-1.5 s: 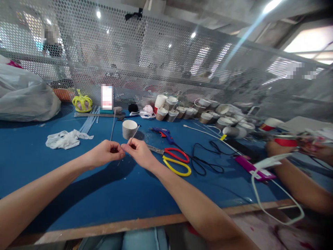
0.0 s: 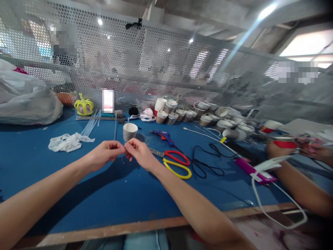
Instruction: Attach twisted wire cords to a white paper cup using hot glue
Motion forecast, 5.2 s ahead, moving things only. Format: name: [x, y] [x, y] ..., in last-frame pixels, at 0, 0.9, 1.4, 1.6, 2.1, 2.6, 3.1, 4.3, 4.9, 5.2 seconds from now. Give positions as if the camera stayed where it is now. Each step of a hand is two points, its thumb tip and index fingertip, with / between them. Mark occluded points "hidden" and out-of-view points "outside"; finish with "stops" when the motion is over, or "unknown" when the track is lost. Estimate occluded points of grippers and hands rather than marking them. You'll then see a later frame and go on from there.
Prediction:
left hand: [127, 149]/[122, 154] [129, 155]/[128, 158] [127, 154]/[122, 158] [126, 153]/[121, 158] [127, 155]/[123, 158] stops

